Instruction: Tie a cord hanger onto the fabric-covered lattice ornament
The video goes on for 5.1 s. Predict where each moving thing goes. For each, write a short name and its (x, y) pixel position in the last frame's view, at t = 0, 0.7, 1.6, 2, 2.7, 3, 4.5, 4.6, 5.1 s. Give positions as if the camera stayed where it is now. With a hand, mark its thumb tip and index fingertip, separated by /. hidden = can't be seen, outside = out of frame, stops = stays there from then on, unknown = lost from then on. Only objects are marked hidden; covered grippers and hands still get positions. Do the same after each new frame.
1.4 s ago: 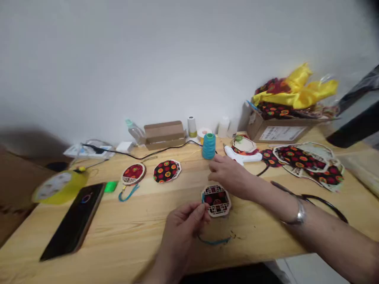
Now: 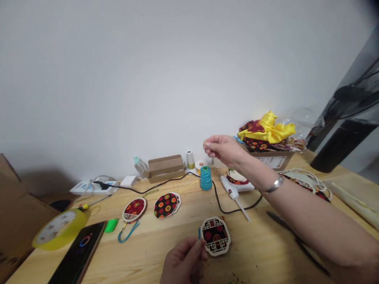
teal cord bundle: (200, 235) (197, 274) (203, 270) (203, 269) (203, 269) (201, 269) (216, 229) (215, 230) (212, 238)
left hand: (202, 241)/(205, 247) (197, 228)/(200, 230) (204, 229)/(207, 225) (201, 228)/(205, 224) (203, 231)/(206, 226) (203, 228)/(206, 225) (211, 238)/(219, 233) (208, 235)/(217, 232) (211, 241)/(225, 260)
right hand: (204, 146)/(205, 146) (232, 171)/(233, 176) (205, 233)/(203, 238) (203, 237)/(201, 244) (203, 238)/(199, 244) (208, 234)/(202, 232) (222, 215)/(226, 220) (225, 214)/(229, 221) (221, 250)/(223, 259)

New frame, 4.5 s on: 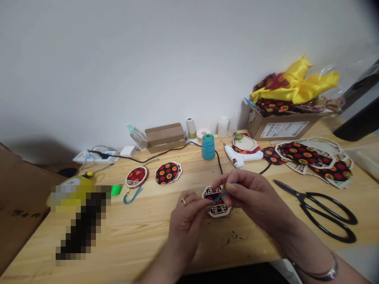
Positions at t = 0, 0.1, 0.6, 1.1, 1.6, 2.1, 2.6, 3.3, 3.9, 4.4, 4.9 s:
teal cord bundle: (217, 198) (216, 199) (212, 207) (210, 230) (205, 240) (202, 246) (201, 248) (202, 246) (203, 247) stops
large black scissors: (307, 202) (307, 202) (307, 202) (307, 202) (307, 202) (308, 202) (286, 210) (242, 226) (240, 225) (251, 227) (315, 202)
left hand: (210, 205)/(219, 201) (208, 202)/(217, 199) (210, 209)/(225, 227) (210, 201)/(210, 209) (206, 201)/(210, 202) (205, 201)/(210, 204) (204, 202)/(208, 204) (205, 204)/(210, 209) (208, 208)/(213, 215) (205, 205)/(211, 211) (195, 194)/(208, 200)
right hand: (225, 185)/(229, 190) (229, 185)/(233, 192) (222, 219)/(224, 229) (220, 280)/outside (234, 283)/outside (315, 212)/(309, 204) unknown

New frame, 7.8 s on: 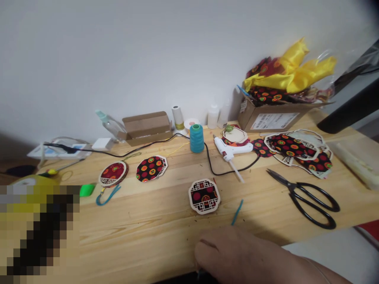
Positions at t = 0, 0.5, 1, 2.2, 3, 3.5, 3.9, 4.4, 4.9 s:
teal cord bundle: (236, 215) (239, 211) (210, 227) (203, 235) (192, 237) (190, 236) (188, 229) (189, 230) (188, 225)
right hand: (210, 261)/(208, 271) (221, 249)/(210, 259) (203, 228)/(209, 234) (208, 191)/(207, 194) (240, 180)/(237, 180) (234, 179)/(234, 186) (217, 193)/(219, 201) (211, 175)/(210, 183) (208, 184)/(208, 194)

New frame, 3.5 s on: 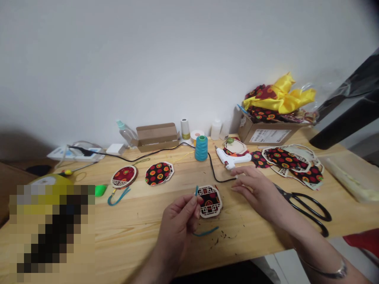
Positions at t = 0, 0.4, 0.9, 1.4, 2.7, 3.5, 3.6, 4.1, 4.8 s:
teal cord bundle: (197, 232) (196, 225) (197, 226) (196, 222) (208, 204) (201, 203) stops
left hand: (198, 199)/(202, 201) (199, 196)/(204, 193) (203, 194)/(208, 199) (198, 191)/(204, 194) (208, 206)/(216, 200) (203, 194)/(209, 199) (203, 194)/(208, 198) (204, 192)/(208, 197) (206, 195)/(210, 198)
right hand: (236, 184)/(235, 191) (221, 195)/(222, 203) (216, 180)/(215, 187) (214, 186)/(213, 196) (212, 184)/(215, 186) (206, 189)/(209, 200) (206, 188)/(208, 198) (204, 193)/(201, 186) (204, 194)/(201, 190)

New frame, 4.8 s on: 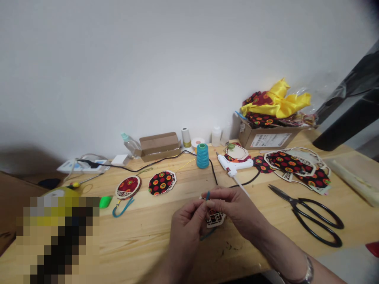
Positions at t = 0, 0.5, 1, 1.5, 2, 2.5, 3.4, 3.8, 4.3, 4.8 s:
teal cord bundle: (205, 215) (205, 218) (211, 202) (212, 211) (214, 220) (213, 214) (209, 189) (199, 192) (131, 248) hidden
left hand: (208, 203)/(212, 207) (212, 205)/(217, 202) (212, 206)/(217, 204) (207, 209)/(224, 224) (212, 192)/(217, 201) (211, 179)/(215, 180) (215, 164)/(215, 168) (201, 162)/(202, 166) (132, 208)/(131, 212) unknown
right hand: (206, 203)/(202, 199) (206, 198)/(212, 203) (209, 192)/(216, 199) (213, 200)/(214, 208) (224, 234)/(221, 247) (218, 252)/(217, 261) (232, 128)/(223, 138) (229, 103)/(218, 117) (218, 182)/(222, 188) (201, 158)/(205, 152)

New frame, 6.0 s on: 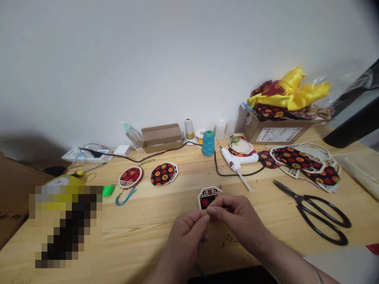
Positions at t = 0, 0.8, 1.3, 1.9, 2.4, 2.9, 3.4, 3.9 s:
teal cord bundle: (200, 252) (193, 256) (195, 260) (192, 264) (193, 265) (191, 264) (187, 257) (187, 256)
large black scissors: (304, 202) (305, 203) (260, 237) (238, 235) (237, 235) (239, 236) (305, 220) (312, 203)
left hand: (210, 213)/(209, 231) (202, 208)/(209, 212) (203, 215)/(211, 217) (203, 223)/(212, 223) (204, 225)/(213, 225) (199, 224)/(207, 225) (181, 204)/(197, 206) (164, 203)/(201, 200)
right hand: (207, 209)/(209, 217) (318, 216)/(311, 203) (270, 267)/(248, 228) (236, 249)/(232, 255) (234, 251)/(236, 257) (237, 259)/(247, 264) (302, 220)/(316, 231) (315, 205)/(326, 219)

